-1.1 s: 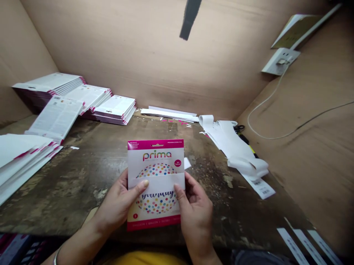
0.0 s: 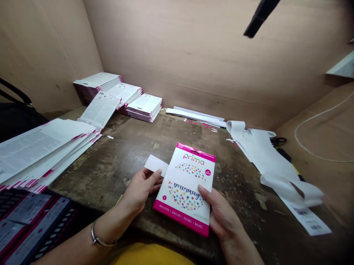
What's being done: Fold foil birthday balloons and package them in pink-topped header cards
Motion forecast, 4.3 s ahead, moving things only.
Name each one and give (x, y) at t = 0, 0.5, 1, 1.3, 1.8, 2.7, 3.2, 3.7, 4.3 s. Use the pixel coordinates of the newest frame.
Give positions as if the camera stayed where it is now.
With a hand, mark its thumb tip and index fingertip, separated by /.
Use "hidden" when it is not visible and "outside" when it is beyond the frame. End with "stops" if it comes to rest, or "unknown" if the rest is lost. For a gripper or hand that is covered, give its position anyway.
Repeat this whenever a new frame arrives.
white paper band strip: (180, 175) (183, 183) (185, 186) (179, 183) stops
left hand: (164, 170)/(161, 173) (169, 177)/(171, 181) (171, 184)/(172, 187) (172, 177)/(173, 179) (171, 179)/(173, 180) (174, 184)/(173, 188) (178, 180)/(179, 181) (175, 184)/(179, 184) (175, 184)/(177, 185)
right hand: (198, 186)/(191, 179) (191, 185)/(187, 182) (202, 197)/(200, 185) (175, 208)/(180, 183) (172, 208)/(171, 182) (180, 214)/(177, 189) stops

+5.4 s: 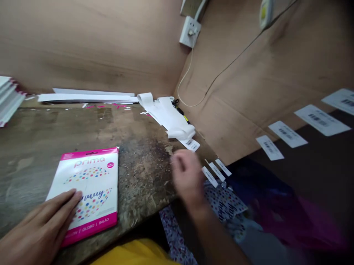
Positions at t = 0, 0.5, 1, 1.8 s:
white paper band strip: hidden hidden (86, 187) (79, 191)
white barcode sticker: (210, 177) (208, 177) (142, 165) (82, 187)
right hand: (175, 166)/(171, 162) (210, 175)/(211, 180) (130, 170)/(132, 169) (85, 183)/(91, 187)

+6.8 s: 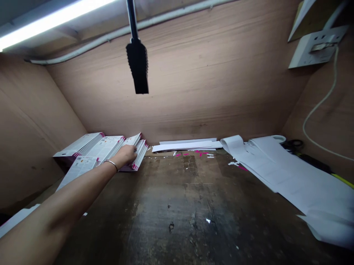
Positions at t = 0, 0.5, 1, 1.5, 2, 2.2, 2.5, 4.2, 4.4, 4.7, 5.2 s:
bundle of pink-topped balloon packets: (132, 143) (130, 146) (167, 213) outside outside outside outside hidden hidden hidden hidden
white paper band strip: hidden hidden hidden hidden hidden hidden hidden (190, 145) (189, 144) (192, 145) (201, 150)
left hand: (137, 154)/(136, 150) (139, 154)/(136, 150) (140, 209)/(149, 204) outside/(126, 220) outside outside/(142, 253) outside (169, 149)/(169, 147) (168, 148)/(168, 146) unknown

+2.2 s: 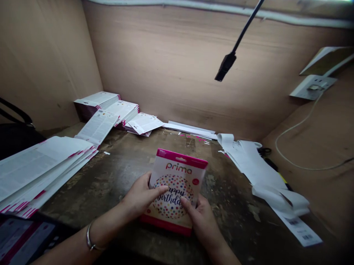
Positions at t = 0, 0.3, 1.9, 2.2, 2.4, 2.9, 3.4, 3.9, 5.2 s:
white paper band strip: hidden hidden (195, 130) (195, 129) (198, 130) (208, 133) (208, 178) (209, 198) (212, 204)
left hand: (168, 186)/(165, 175) (166, 208)/(174, 199) (177, 128)/(177, 126) (177, 127)/(177, 126) unknown

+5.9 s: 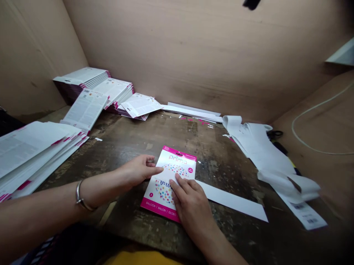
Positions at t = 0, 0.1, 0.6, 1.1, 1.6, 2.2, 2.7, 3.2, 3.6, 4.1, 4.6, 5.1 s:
bundle of pink-topped balloon packets: (170, 183) (169, 182) (173, 186) (176, 198) (179, 202) (175, 194) (173, 191) (173, 194) (170, 191) (173, 192) (174, 189) (174, 189)
white paper band strip: (217, 195) (216, 194) (215, 190) (178, 193) (181, 198) (169, 184) (170, 181) (174, 186) (167, 184) (168, 184) (167, 181) (168, 181)
left hand: (163, 166)/(159, 160) (169, 167)/(164, 166) (173, 177)/(167, 164) (168, 187)/(162, 168) (163, 188)/(165, 175) (150, 176)/(155, 178) (153, 170)/(154, 173) (158, 180)/(160, 183) (154, 178)/(154, 179) (158, 179)/(160, 179) stops
right hand: (175, 193)/(170, 181) (175, 193)/(169, 181) (180, 198)/(180, 180) (198, 196)/(195, 180) (202, 199)/(195, 185) (191, 192)/(185, 180) (186, 187)/(181, 180) (190, 196)/(190, 183) (175, 207)/(172, 186) (174, 207)/(171, 186) (156, 201)/(159, 179) (151, 209)/(156, 181)

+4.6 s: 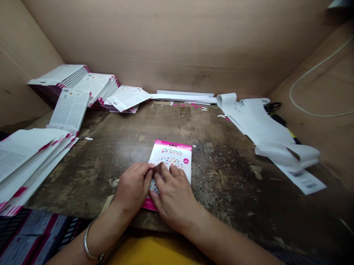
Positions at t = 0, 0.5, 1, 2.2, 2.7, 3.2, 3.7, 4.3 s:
white paper band strip: (160, 169) (161, 168) (164, 172) hidden hidden (169, 173) (163, 172) (162, 172)
white barcode sticker: hidden hidden hidden outside outside (212, 179) (158, 171) (155, 170)
right hand: (151, 189)/(153, 168) (147, 197)/(149, 170) (165, 207)/(162, 180) outside outside (236, 178)/(230, 178) (171, 168)/(174, 174) (169, 168)/(172, 174)

